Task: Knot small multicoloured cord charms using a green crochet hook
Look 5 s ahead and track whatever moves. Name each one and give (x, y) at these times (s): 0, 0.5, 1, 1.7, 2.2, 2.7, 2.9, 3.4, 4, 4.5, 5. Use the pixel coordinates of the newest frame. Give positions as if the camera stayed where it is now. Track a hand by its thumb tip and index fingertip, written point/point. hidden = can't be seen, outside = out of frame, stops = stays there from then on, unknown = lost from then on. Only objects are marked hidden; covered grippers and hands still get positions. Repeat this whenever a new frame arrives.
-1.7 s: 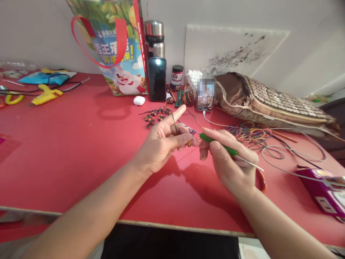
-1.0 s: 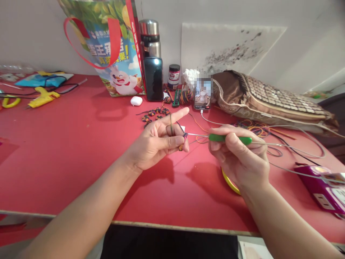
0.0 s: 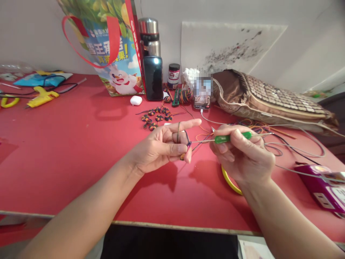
green crochet hook: (233, 137) (227, 139) (218, 135) (224, 135) (225, 140) (211, 152) (205, 156) (204, 158) (218, 152) (224, 145) (225, 144)
multicoloured cord charm: (187, 149) (190, 154) (191, 144) (193, 152) (189, 146) (184, 139) (184, 135) (183, 137) (184, 140) (188, 149) (189, 152)
left hand: (192, 149)/(204, 124) (197, 152)/(206, 125) (199, 146)/(195, 114) (197, 154)/(195, 124) (202, 150)/(187, 125) (197, 138)/(184, 119) (198, 137)/(184, 114) (195, 136)/(185, 115) (189, 140)/(190, 133) (190, 151)/(190, 155) (191, 154)/(198, 150)
right hand: (230, 131)/(220, 134) (226, 132)/(216, 136) (216, 126)/(205, 132) (218, 125)/(214, 141) (218, 134)/(205, 144) (197, 148)/(187, 141) (194, 149)/(185, 139) (193, 148)/(183, 139) (204, 146)/(192, 147) (210, 141)/(207, 147) (213, 140)/(210, 143)

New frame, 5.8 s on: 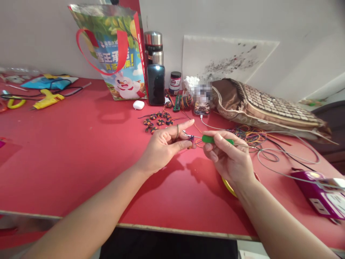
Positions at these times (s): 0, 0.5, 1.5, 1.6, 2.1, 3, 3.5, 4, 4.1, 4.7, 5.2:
green crochet hook: (218, 141) (215, 145) (218, 145) (220, 144) (228, 146) (217, 140) (211, 143) (193, 123) (192, 123) (191, 121) (190, 120)
multicoloured cord charm: (191, 140) (187, 139) (182, 138) (181, 138) (181, 147) (193, 149) (193, 158) (187, 143) (187, 141) stops
left hand: (197, 143)/(199, 125) (193, 137)/(188, 110) (186, 136)/(188, 113) (186, 137)/(189, 113) (186, 146)/(197, 124) (199, 150)/(206, 132) (206, 145)/(200, 159) (192, 131)/(189, 140) (194, 132)/(190, 141) (195, 131)/(186, 142) (192, 129)/(189, 141)
right hand: (213, 135)/(206, 134) (208, 141)/(202, 135) (212, 142)/(204, 134) (214, 142)/(207, 134) (224, 141)/(215, 140) (215, 132)/(205, 133) (203, 138)/(201, 141) (178, 149)/(186, 148) (180, 145)/(185, 147) (194, 139)/(194, 145) (191, 143)/(192, 146)

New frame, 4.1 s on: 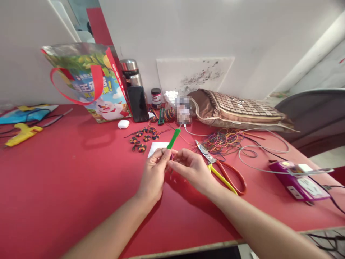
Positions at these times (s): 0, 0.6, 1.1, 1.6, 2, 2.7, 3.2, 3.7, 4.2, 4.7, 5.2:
green crochet hook: (174, 140) (171, 139) (170, 138) (166, 136) (167, 136) (165, 137) (168, 137) (170, 137) (189, 149) (194, 145) (197, 142)
multicoloured cord charm: (172, 157) (173, 156) (172, 156) (171, 156) (171, 156) (177, 155) (175, 157) (175, 155) (184, 170) (179, 161) (179, 163)
left hand: (176, 148)/(175, 156) (175, 149)/(171, 159) (173, 148)/(173, 157) (171, 147)/(170, 153) (172, 148)/(172, 152) (174, 149)/(174, 151) (175, 150)/(176, 152) (177, 151)/(178, 149) (190, 161)/(187, 166) (190, 163)/(184, 168) (187, 161)/(182, 163)
right hand: (165, 164)/(172, 163) (176, 156)/(179, 160) (174, 160)/(177, 161) (174, 161)/(176, 159) (172, 163)/(175, 159) (174, 157)/(183, 161) (171, 162)/(179, 159) (175, 154)/(180, 157) (184, 146)/(186, 152) (189, 142)/(187, 146) (193, 138)/(197, 150)

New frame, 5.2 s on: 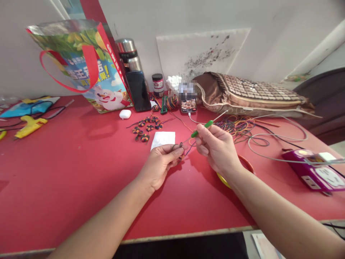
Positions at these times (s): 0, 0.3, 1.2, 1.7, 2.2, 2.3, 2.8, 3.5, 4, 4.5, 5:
green crochet hook: (202, 129) (207, 127) (177, 154) stops
multicoloured cord charm: (182, 152) (176, 149) (182, 140) (180, 144) stops
left hand: (190, 149)/(185, 152) (184, 145)/(178, 145) (167, 132)/(167, 141) (180, 140)/(178, 145) (179, 143)/(176, 143) (178, 142)/(176, 143) (177, 136)/(177, 142) (183, 147)/(180, 142) (178, 143)/(176, 139) (179, 142)/(179, 140) (180, 144)/(178, 142)
right hand: (197, 124)/(201, 138) (201, 120)/(208, 136) (182, 141)/(185, 144) (181, 145)/(183, 148) (182, 142)/(182, 148) (182, 142)/(182, 148) (180, 142)/(181, 146) (180, 142)/(184, 151) (181, 142)/(185, 151) (182, 142)/(182, 148) (179, 143)/(180, 149)

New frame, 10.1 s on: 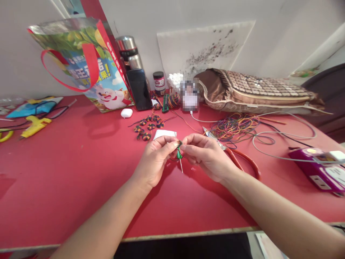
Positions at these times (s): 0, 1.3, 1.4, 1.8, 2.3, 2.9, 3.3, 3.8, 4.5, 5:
multicoloured cord charm: (180, 144) (181, 145) (182, 144) (184, 139) (177, 148) (182, 142) (182, 141) (180, 142) (170, 135) (162, 132)
left hand: (182, 142)/(178, 145) (186, 142)/(179, 145) (188, 145)/(179, 145) (185, 145)/(181, 138) (191, 152)/(179, 156) (177, 135)/(174, 139) (187, 142)/(180, 147) (186, 142)/(182, 144) (175, 135)/(171, 137) (167, 130)/(164, 134)
right hand: (179, 146)/(185, 146) (180, 143)/(184, 144) (177, 146)/(183, 146) (184, 141)/(188, 142) (177, 148)/(180, 144) (180, 143)/(187, 143) (179, 143)/(186, 144) (177, 143)/(184, 146) (175, 153)/(184, 156) (181, 156)/(186, 157)

